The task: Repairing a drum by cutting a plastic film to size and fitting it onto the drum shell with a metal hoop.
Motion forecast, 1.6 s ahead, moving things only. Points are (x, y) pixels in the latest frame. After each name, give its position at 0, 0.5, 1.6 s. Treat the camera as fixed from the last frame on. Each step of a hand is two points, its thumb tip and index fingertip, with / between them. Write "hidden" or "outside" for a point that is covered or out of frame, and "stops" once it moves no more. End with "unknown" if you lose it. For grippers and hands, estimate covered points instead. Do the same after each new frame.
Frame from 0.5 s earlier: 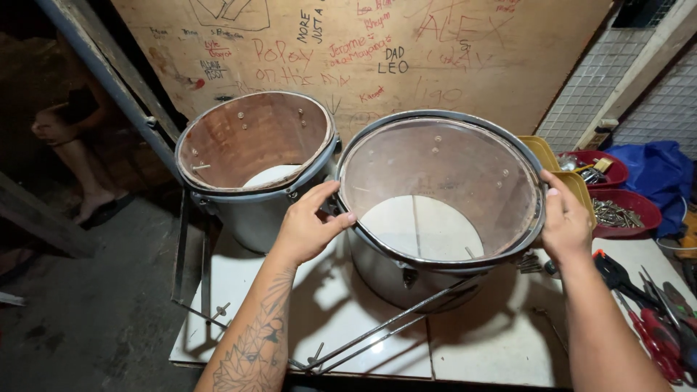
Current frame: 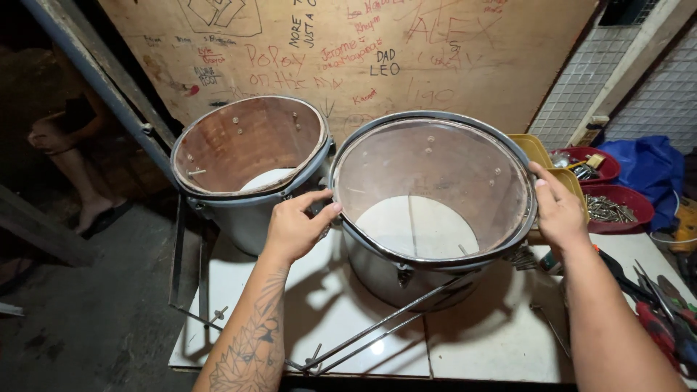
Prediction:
metal drum hoop: (433, 189) (432, 188) (426, 203)
left hand: (337, 207)/(333, 194) (334, 178)/(325, 180) (334, 187)/(329, 178)
right hand: (541, 182)/(532, 167) (523, 138)/(524, 138) (414, 107)/(429, 117)

